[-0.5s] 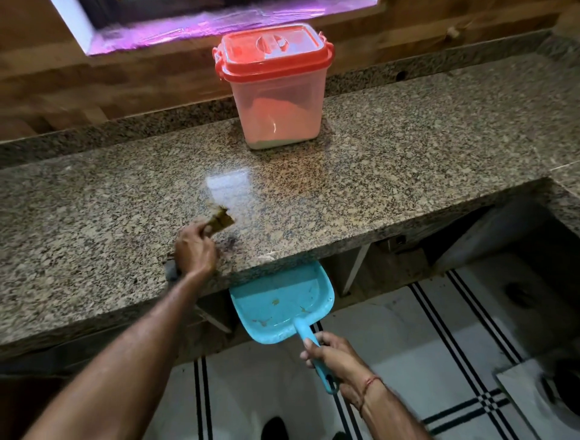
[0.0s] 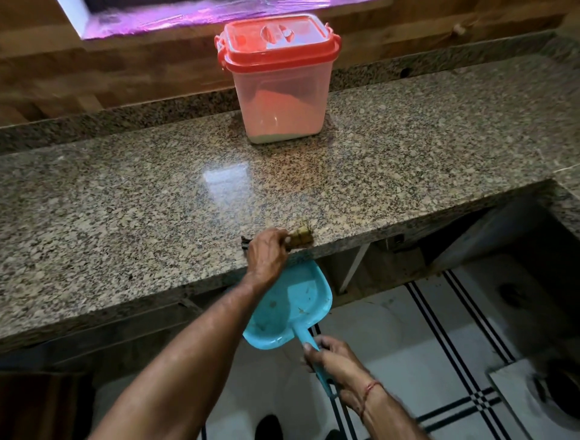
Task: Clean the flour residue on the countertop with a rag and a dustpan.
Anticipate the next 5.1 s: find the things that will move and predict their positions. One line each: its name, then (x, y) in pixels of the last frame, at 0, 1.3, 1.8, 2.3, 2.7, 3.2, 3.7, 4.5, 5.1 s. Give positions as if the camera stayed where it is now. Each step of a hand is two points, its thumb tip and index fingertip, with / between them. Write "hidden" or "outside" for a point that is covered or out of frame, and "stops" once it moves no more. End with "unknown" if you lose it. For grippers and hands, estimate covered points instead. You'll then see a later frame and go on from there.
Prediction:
yellow and grey checked rag: (286, 240) (272, 242) (263, 301) (64, 433) outside outside outside outside outside
blue plastic dustpan: (290, 306) (283, 324) (264, 341) outside outside outside outside outside outside
left hand: (285, 235)/(286, 237) (273, 240)/(274, 240) (256, 302)/(258, 307) (48, 429)/outside outside outside outside outside outside
right hand: (304, 350)/(304, 353) (299, 368)/(302, 374) (280, 376)/(281, 382) outside outside outside outside outside outside

